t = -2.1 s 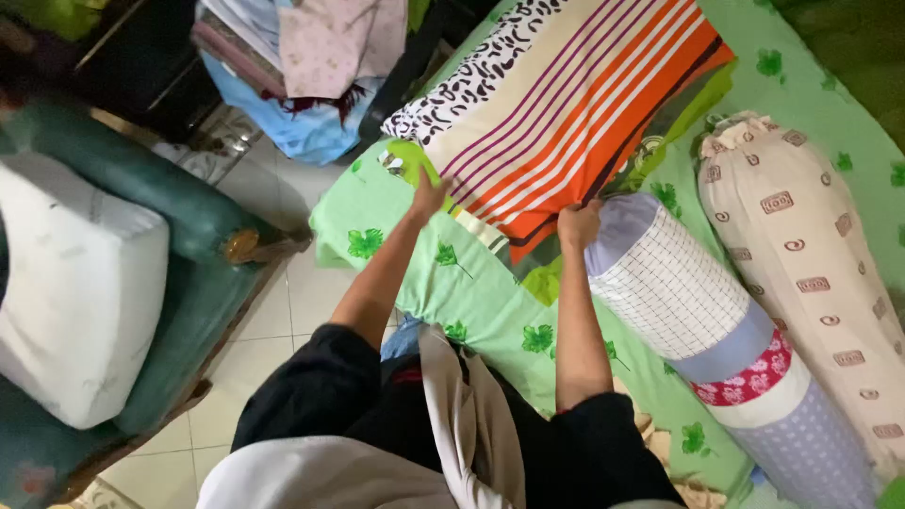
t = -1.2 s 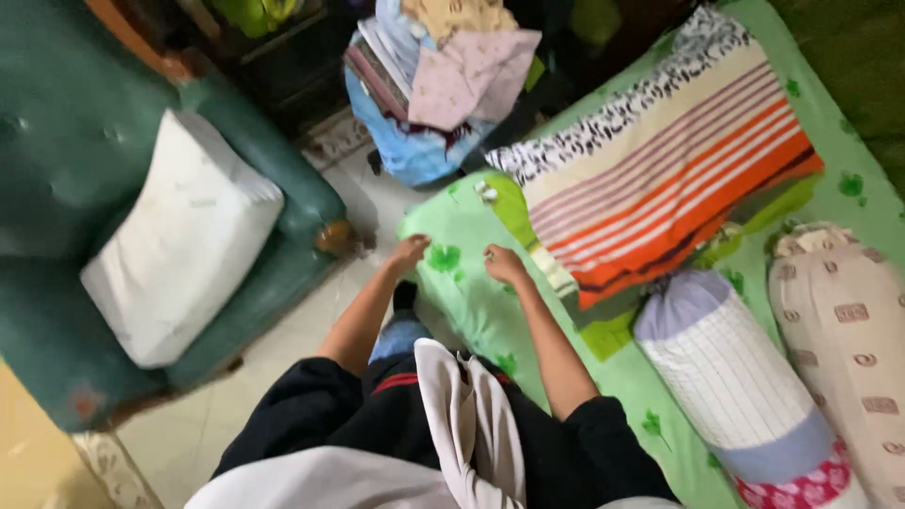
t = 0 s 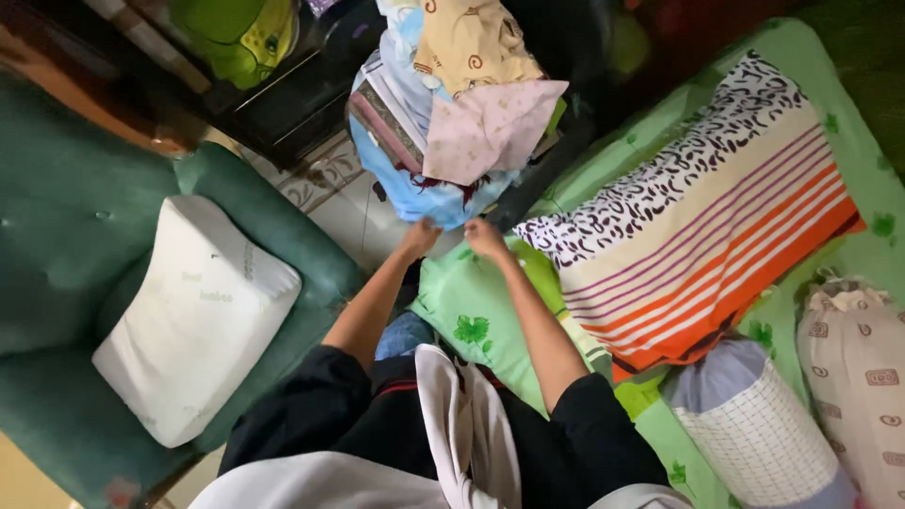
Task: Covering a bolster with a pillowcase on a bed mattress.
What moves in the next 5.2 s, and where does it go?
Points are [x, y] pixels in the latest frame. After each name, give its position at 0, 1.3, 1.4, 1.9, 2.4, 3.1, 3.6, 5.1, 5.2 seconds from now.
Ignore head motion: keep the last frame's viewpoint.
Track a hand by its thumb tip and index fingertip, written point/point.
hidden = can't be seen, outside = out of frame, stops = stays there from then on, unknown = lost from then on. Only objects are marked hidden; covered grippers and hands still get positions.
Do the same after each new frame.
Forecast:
pale pink cloth: [488, 127] [504, 146] [505, 143] [519, 140] [509, 133] [488, 29] stops
tan pillowcase with brown motifs: [474, 42] [474, 42] [474, 42] [474, 42] [502, 49] [548, 44] [584, 49] outside outside
light blue cartoon pillowcase: [403, 28] [403, 28] [403, 28] [403, 28] [403, 28] [440, 15] [442, 16] [551, 77] [549, 75]
left hand: [448, 224]/[437, 216] [484, 150]/[471, 157] [479, 148]/[473, 152] [497, 141]/[473, 127] [500, 64]/[492, 52] [518, 67]/[489, 29] [407, 34]/[397, 24] [452, 52]/[461, 34] [449, 37]/[453, 22]
right hand: [466, 230]/[466, 227] [520, 162]/[525, 155] [519, 163]/[523, 155] [506, 193]/[504, 165] [498, 143]/[529, 113] [575, 86]/[581, 79] [623, 110]/[625, 105] [671, 69]/[679, 67] [680, 73]/[685, 74]

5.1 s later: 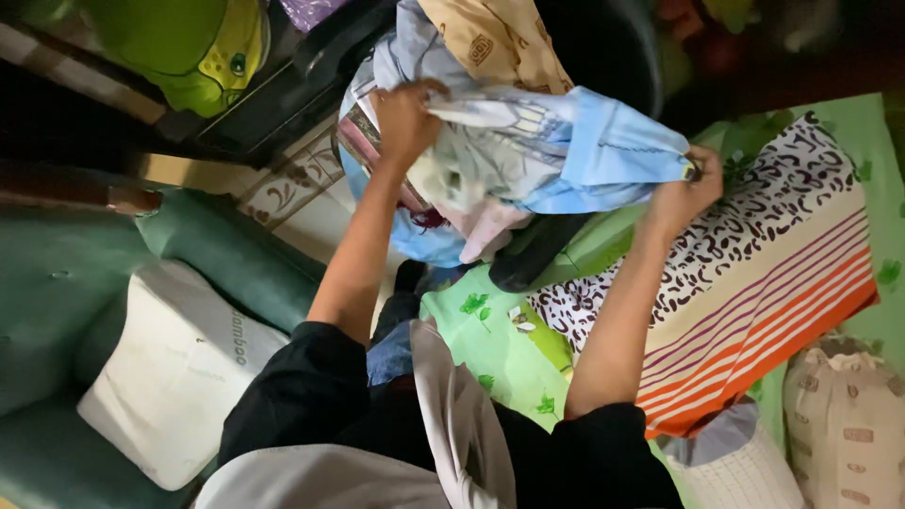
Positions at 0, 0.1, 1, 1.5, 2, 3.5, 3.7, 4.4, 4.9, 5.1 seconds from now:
light blue cartoon pillowcase: [544, 148] [543, 148] [508, 173] [571, 187] [547, 162] [550, 140] [541, 137] [567, 176] [601, 226] [548, 237]
left hand: [435, 112]/[445, 94] [432, 99]/[436, 83] [542, 235]/[553, 213] [497, 202]/[467, 143] [459, 153]/[459, 123] [384, 11]/[373, 18] [419, 33]/outside [615, 228]/[608, 164] [534, 284]/[529, 270] [515, 275]/[519, 254]
right hand: [676, 152]/[684, 150] [685, 156]/[690, 157] [527, 198]/[556, 156] [588, 200]/[599, 184] [606, 204]/[629, 176] [791, 153]/[763, 137] [819, 145]/[797, 126] [609, 197]/[638, 158] [644, 209]/[675, 185] [555, 187]/[593, 149]

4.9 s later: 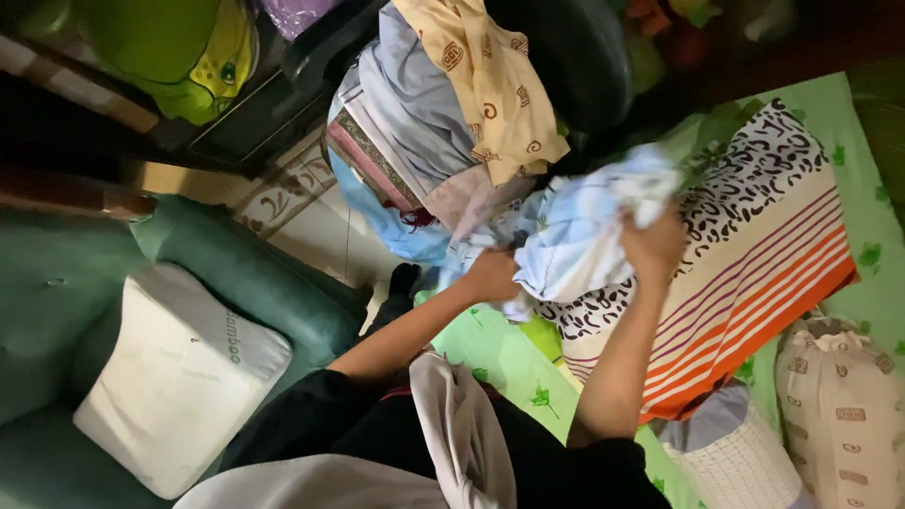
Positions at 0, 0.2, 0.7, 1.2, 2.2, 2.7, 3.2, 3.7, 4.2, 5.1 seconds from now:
tan pillowcase with brown motifs: [488, 85] [488, 85] [488, 79] [661, 113] [468, 125] [467, 132] [469, 149] [429, 170] [429, 170] [393, 176]
light blue cartoon pillowcase: [580, 233] [529, 243] [518, 242] [528, 230] [509, 214] stops
red-checked white and grey pillowcase: hidden hidden hidden [479, 37] [465, 8] outside [667, 22] [638, 96] [514, 142] [481, 238]
left hand: [515, 289]/[510, 276] [497, 281]/[501, 260] [481, 282]/[484, 261] [500, 231]/[503, 237] [439, 138]/[421, 118] [436, 143]/[420, 126] [442, 134]/[411, 89] outside [452, 110]/[461, 105] [441, 200]/[445, 170]
right hand: [621, 217]/[650, 195] [536, 194]/[573, 158] [527, 144]/[545, 129] [662, 169]/[648, 149] [489, 63]/[499, 47] outside [863, 53]/[847, 63] [847, 79]/[821, 96] [559, 204]/[543, 188] [475, 181]/[487, 171]

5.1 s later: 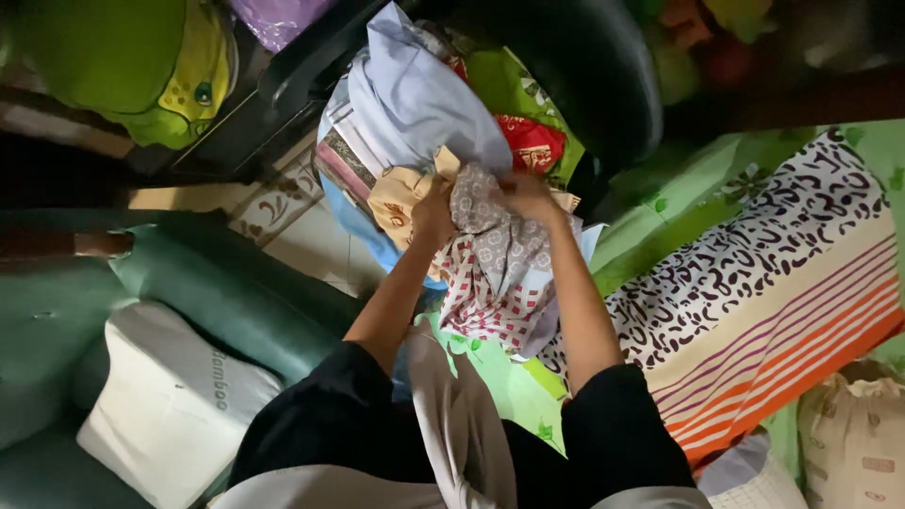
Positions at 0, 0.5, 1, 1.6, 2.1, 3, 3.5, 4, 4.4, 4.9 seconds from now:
tan pillowcase with brown motifs: [403, 198] [410, 189] [403, 193] [405, 216] [428, 241] stops
red-checked white and grey pillowcase: [495, 269] [496, 266] [485, 270] [493, 279] [493, 193] stops
red cloth with gold pattern: [529, 141] [485, 108] [514, 160] stops
lime green floral bolster cover: [520, 96] [520, 96] [527, 120] [731, 137] [806, 281] [784, 483] [633, 418] [616, 445] [598, 487] [601, 501]
left hand: [456, 212]/[459, 180] [460, 215]/[451, 178] [443, 207]/[442, 179] [464, 225]/[454, 188] [529, 248]/[530, 190] [487, 283]/[498, 257] [558, 321]/[576, 324] [602, 459]/[608, 417] [601, 494]/[620, 477] [594, 471]/[616, 466]
right hand: [491, 192]/[505, 179] [517, 169]/[521, 164] [507, 173]/[525, 153] [700, 194]/[749, 166] outside outside [656, 399]/[677, 392] [577, 444]/[585, 441] outside outside

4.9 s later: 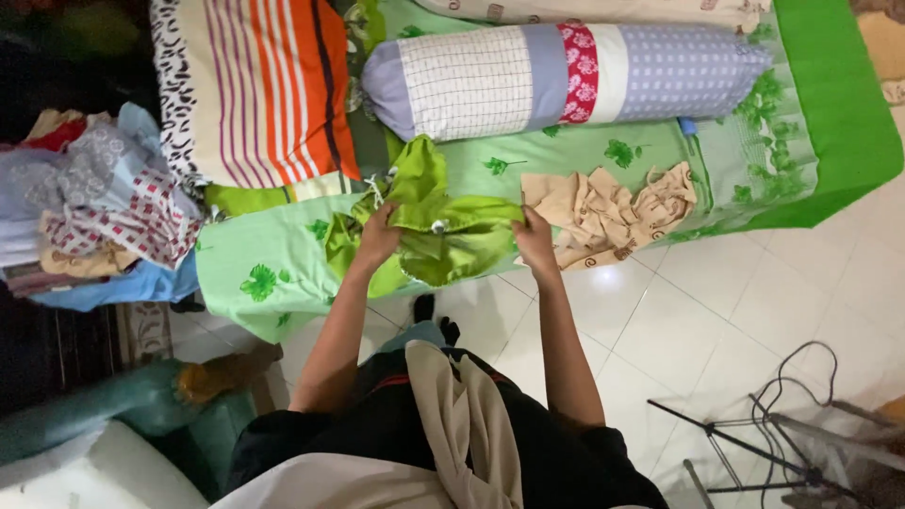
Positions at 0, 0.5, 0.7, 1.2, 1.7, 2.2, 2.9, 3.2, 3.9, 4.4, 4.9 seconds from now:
lime green floral bolster cover: [424, 226] [475, 204] [465, 221] [466, 200] [437, 173] [441, 192] [417, 228] [417, 228] [457, 237] [472, 216] [479, 189]
beige bolster cover with brown motifs: [608, 212] [608, 212] [608, 212] [608, 212] [614, 185] [604, 192] [594, 191] [578, 119] [323, 223] [372, 195] [372, 195]
left hand: [397, 225]/[398, 202] [412, 187]/[415, 169] [451, 204]/[455, 180] [492, 118]/[482, 108] [527, 144]/[508, 138] [568, 158]/[550, 152] [546, 191]/[535, 170] [533, 190]/[523, 183] [541, 190]/[534, 182] [491, 163]/[475, 162] [531, 117]/[525, 137]
right hand: [514, 224]/[513, 215] [606, 181]/[605, 178] [585, 198]/[585, 192] [602, 154]/[600, 140] [604, 187]/[621, 174] [588, 212]/[590, 191] [587, 188]/[582, 184] [589, 107]/[574, 97] [340, 215]/[329, 207] [447, 153]/[435, 149] outside/[599, 29]

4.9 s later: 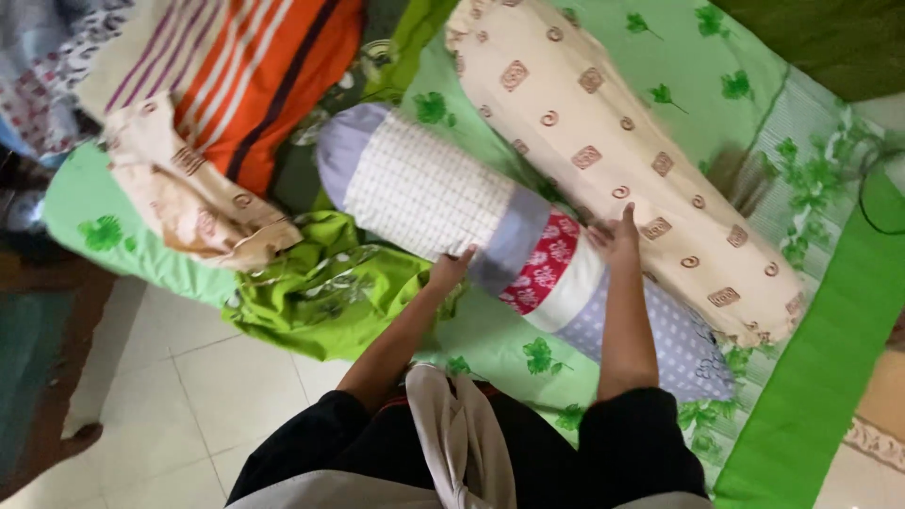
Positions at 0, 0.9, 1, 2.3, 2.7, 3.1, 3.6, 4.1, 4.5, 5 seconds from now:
beige bolster with brown motifs: [608, 170] [642, 171] [670, 190] [494, 291] [441, 313] [440, 319] [415, 331] [418, 330] [420, 347] [481, 381]
lavender patchwork bolster with red band: [530, 254] [555, 239] [554, 248] [572, 322] [572, 322] [518, 271] [512, 253] [562, 154] stops
left hand: [479, 249]/[468, 259] [513, 217]/[498, 168] [503, 218]/[500, 166] [382, 209]/[415, 214] [325, 271]/[328, 267] [333, 285]/[339, 288] [295, 317]/[308, 313] [307, 312]/[320, 310] [304, 309]/[317, 311] [318, 294]/[301, 303]
right hand: [626, 201]/[606, 218] [720, 232]/[712, 248] [722, 260]/[709, 280] [521, 356]/[526, 346] [502, 298]/[512, 285] [504, 228]/[542, 207] [536, 193]/[544, 206] [548, 220]/[552, 225] [500, 342]/[511, 350] [572, 409]/[576, 408]

